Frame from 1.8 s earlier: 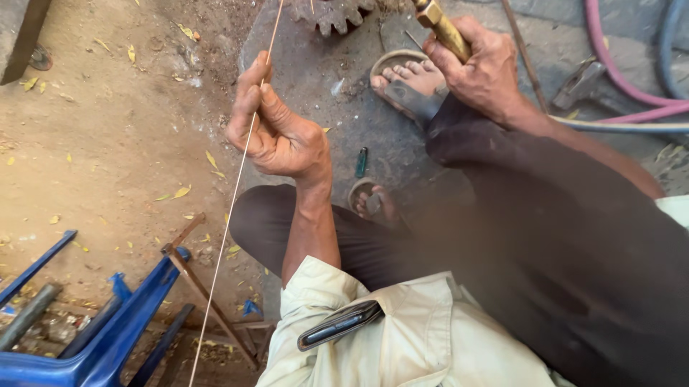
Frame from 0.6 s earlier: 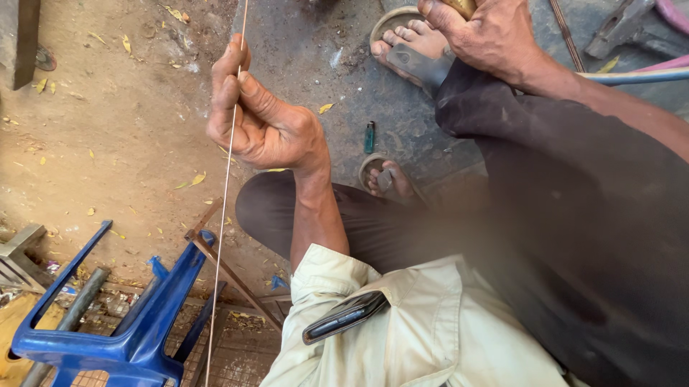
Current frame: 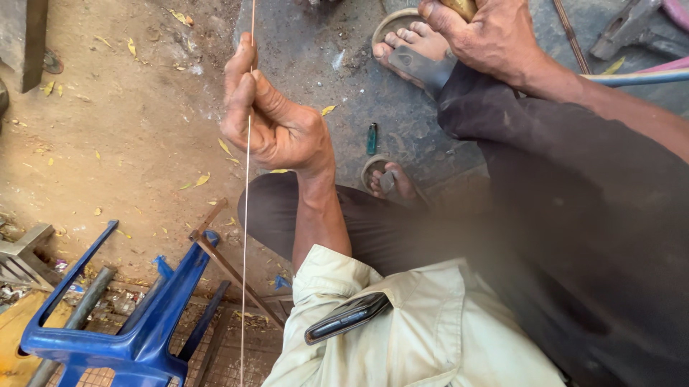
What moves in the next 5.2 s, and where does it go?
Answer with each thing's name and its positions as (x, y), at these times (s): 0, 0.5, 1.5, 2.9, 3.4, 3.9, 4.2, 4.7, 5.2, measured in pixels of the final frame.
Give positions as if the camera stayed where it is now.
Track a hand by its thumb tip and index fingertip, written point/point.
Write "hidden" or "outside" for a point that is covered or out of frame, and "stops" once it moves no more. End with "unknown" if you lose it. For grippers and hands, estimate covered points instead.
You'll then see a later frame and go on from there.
thin copper filler rod: (247, 191) (239, 191) (244, 194) (259, 189) (264, 185) (266, 174) (268, 170) (270, 177) (275, 176)
brass gas welding torch: (460, 6) (456, 7) (449, 8) outside outside outside outside outside outside
left hand: (258, 76)/(250, 80) (253, 77)/(243, 79) (256, 79)/(248, 83) (266, 74)/(254, 75) (271, 74)/(259, 72) (269, 69)/(257, 67) (270, 69)/(260, 68) (273, 69)/(260, 67) (276, 69)/(266, 68)
right hand: (434, 14)/(436, 11) (397, 28)/(391, 38) (420, 14)/(426, 8) (416, 20)/(424, 10) (414, 22)/(427, 15) (415, 20)/(426, 12) (416, 21)/(424, 9) (415, 23)/(421, 15) (418, 24)/(427, 20)

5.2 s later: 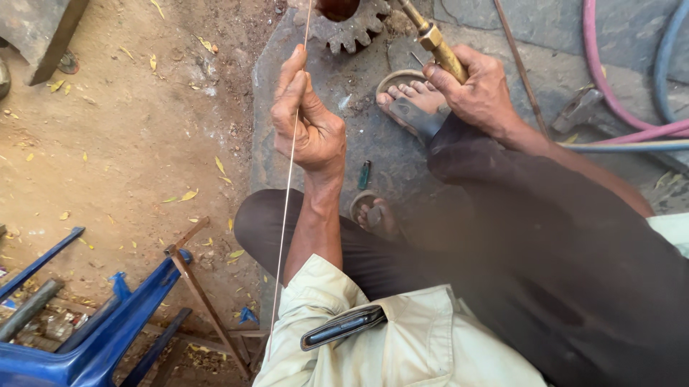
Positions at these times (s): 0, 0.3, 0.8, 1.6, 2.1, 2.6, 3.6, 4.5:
thin copper filler rod: (290, 177) (294, 173) (300, 171) (304, 176) (304, 175) (303, 177) (301, 171) (283, 182)

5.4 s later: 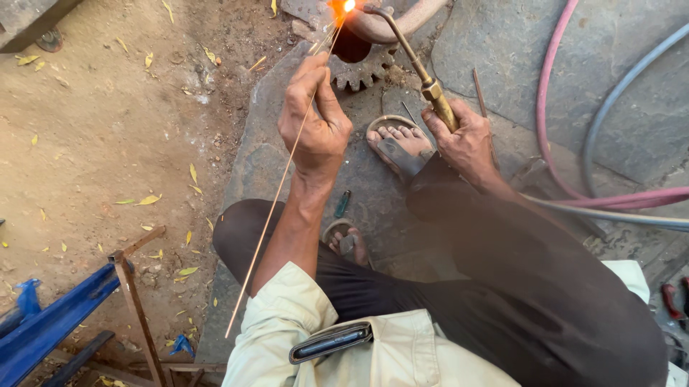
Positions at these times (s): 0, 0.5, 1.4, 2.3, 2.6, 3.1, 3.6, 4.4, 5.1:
thin copper filler rod: (285, 175) (296, 175) (290, 173) (295, 168) (294, 167) (297, 167) (267, 149) stops
left hand: (328, 73)/(321, 68) (336, 64)/(331, 58) (334, 65)/(328, 57) (335, 64)/(329, 58) (336, 64)/(328, 58) (335, 67)/(330, 59) (326, 65)/(311, 53) stops

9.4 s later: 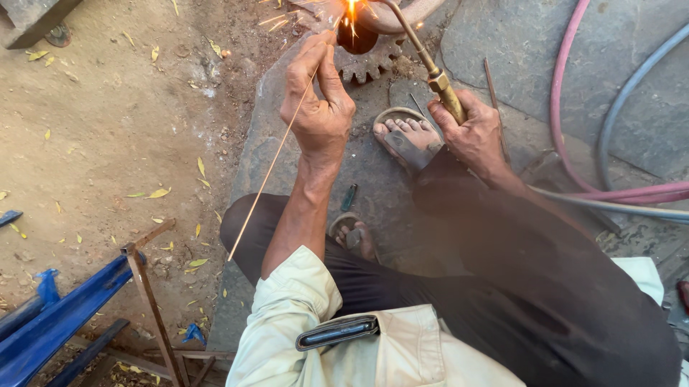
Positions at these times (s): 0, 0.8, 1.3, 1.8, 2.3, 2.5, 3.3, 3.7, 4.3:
thin copper filler rod: (285, 137) (310, 136) (312, 138) (311, 140) (311, 138) (310, 139) (299, 151) (234, 143) (277, 145)
left hand: (332, 54)/(324, 47) (330, 88)/(319, 80) (335, 89)/(328, 83) (334, 90)/(327, 84) (333, 90)/(326, 85) (334, 91)/(327, 85) (326, 92)/(321, 87) (294, 90)/(275, 87) (316, 89)/(302, 84)
right hand: (434, 106)/(440, 103) (439, 107)/(444, 101) (437, 107)/(444, 101) (436, 109)/(444, 104) (436, 108)/(444, 105) (436, 109)/(444, 104) (441, 107)/(452, 98) stops

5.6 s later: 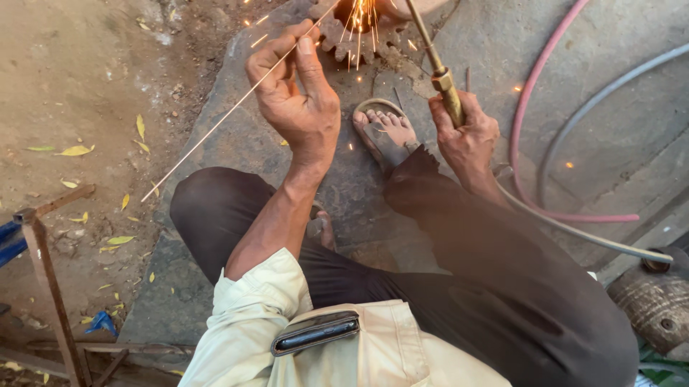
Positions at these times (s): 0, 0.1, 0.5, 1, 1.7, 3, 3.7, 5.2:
thin copper filler rod: (240, 101) (244, 99) (241, 104) (242, 104) (250, 102) (269, 99) (270, 95) (273, 100)
left hand: (307, 49)/(294, 41) (307, 49)/(293, 41) (308, 49)/(294, 44) (309, 49)/(296, 41) (315, 50)/(302, 40) (324, 48)/(310, 41) (324, 45)/(312, 37) (327, 42)/(315, 34)

